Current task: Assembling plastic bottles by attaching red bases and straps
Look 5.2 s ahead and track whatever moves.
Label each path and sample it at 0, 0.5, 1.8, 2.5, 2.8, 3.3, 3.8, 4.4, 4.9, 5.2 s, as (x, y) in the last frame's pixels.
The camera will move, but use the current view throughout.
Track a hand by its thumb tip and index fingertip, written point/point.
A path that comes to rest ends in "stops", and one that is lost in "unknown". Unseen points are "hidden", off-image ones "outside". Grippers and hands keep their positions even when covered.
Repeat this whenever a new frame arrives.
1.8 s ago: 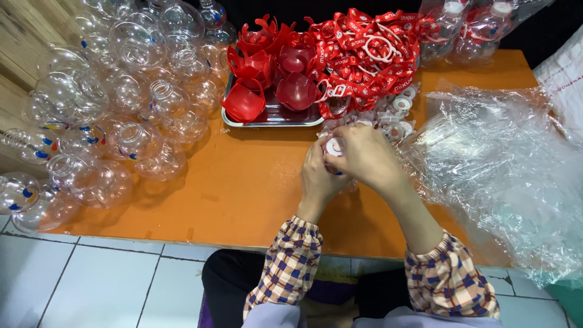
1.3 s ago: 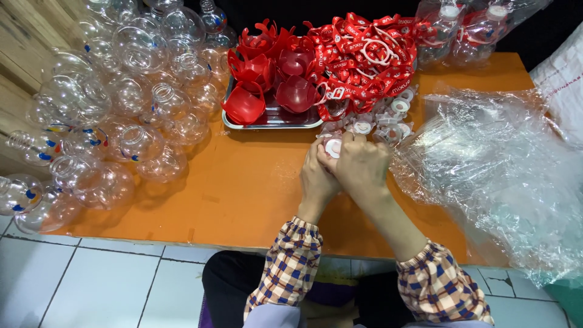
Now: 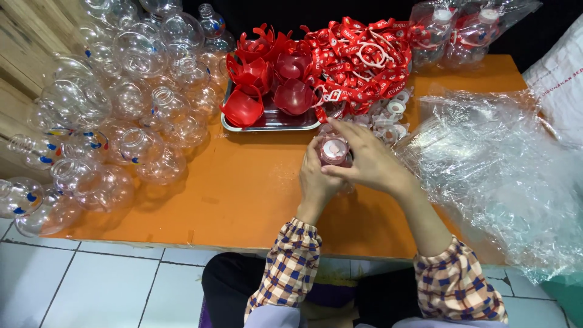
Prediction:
clear snowman bottle with white cap: (335, 159) (336, 159) (340, 157) (341, 156) (323, 148) (294, 136) (295, 141) stops
dark blue cloth: hidden hidden (365, 144) (363, 153) (362, 156) (359, 156) (359, 156) (354, 154) (383, 163) (383, 163)
left hand: (348, 173)/(320, 139) (345, 166)/(320, 138) (332, 157)/(321, 137) (343, 160)/(324, 139) (344, 154)/(311, 130) (311, 131)/(280, 112) (318, 153)/(291, 131) (345, 163)/(342, 148) (345, 164)/(343, 152) (345, 164)/(343, 153)
right hand: (324, 177)/(328, 120) (325, 165)/(328, 138) (328, 158)/(336, 143) (329, 160)/(337, 142) (360, 178)/(362, 168) (345, 183)/(344, 178) (347, 183)/(346, 177) (356, 138)/(359, 127) (360, 117)/(364, 99) (367, 109)/(365, 102)

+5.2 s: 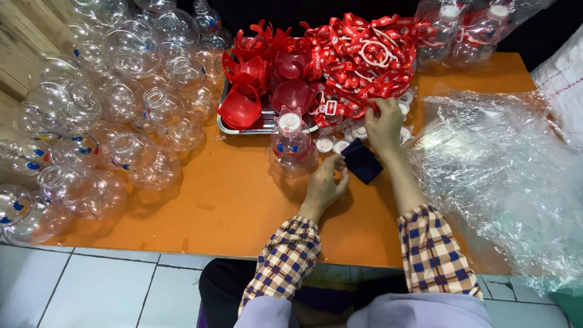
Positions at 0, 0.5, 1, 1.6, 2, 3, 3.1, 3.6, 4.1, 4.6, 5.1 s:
red printed strap with white ring: (348, 108) (365, 148) (349, 155) (352, 171) (351, 177) (346, 177) (349, 177) (349, 169) (343, 174) (333, 189) (319, 195)
left hand: (344, 169)/(342, 158) (349, 171)/(331, 143) (337, 172)/(348, 160) (350, 190)/(347, 177) (336, 181)/(336, 177) (344, 206)/(333, 198) (347, 198)/(331, 196) (340, 201)/(333, 194) (336, 197)/(336, 188) (337, 215)/(326, 219) (308, 214)/(303, 212)
right hand: (367, 111)/(365, 104) (414, 143)/(407, 138) (339, 187)/(351, 153) (355, 173)/(354, 163) (360, 177)/(353, 171) (350, 198)/(348, 168) (356, 196)/(349, 162) (343, 142)/(348, 136) (347, 142)/(341, 117) (334, 192)/(324, 178) (329, 183)/(331, 182)

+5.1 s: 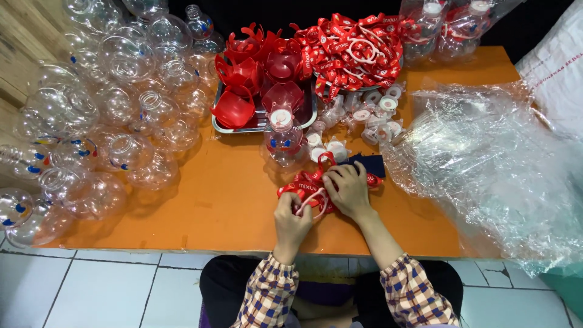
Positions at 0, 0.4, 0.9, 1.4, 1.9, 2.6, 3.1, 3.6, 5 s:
red printed strap with white ring: (314, 189) (290, 194) (297, 190) (302, 189) (301, 189) (302, 189) (301, 188) (300, 187) (315, 199)
small white bottle cap: (336, 150) (336, 150) (336, 150) (329, 141) (325, 141) (318, 141) stops
left hand: (304, 207)/(300, 205) (275, 209)/(272, 216) (309, 211)/(308, 211) (311, 209)/(308, 207) (311, 209)/(308, 207) (311, 209)/(309, 206) (310, 208)/(309, 207) (313, 209)/(312, 209) (307, 197)/(307, 205)
right hand: (324, 176)/(326, 176) (332, 167)/(333, 164) (318, 173)/(324, 171) (327, 147)/(337, 143) (300, 155)/(304, 145) (309, 152)/(325, 147) (320, 158)/(333, 154) (321, 186)/(318, 171) (338, 212)/(332, 211)

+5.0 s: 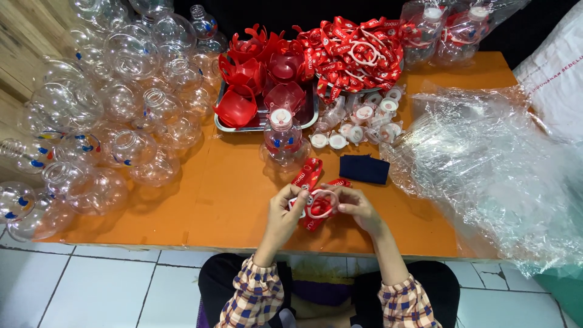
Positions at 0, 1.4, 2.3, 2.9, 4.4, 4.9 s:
red printed strap with white ring: (315, 196) (323, 178) (323, 185) (318, 190) (322, 194) (323, 196)
left hand: (308, 193)/(307, 201) (227, 189)/(237, 173) (229, 190)/(236, 180) (231, 190)/(238, 183) (291, 206)/(284, 184) (293, 211)/(297, 189)
right hand: (338, 209)/(332, 208) (408, 174)/(416, 171) (409, 176)/(415, 168) (394, 188)/(392, 176) (350, 198)/(348, 186) (297, 210)/(299, 181)

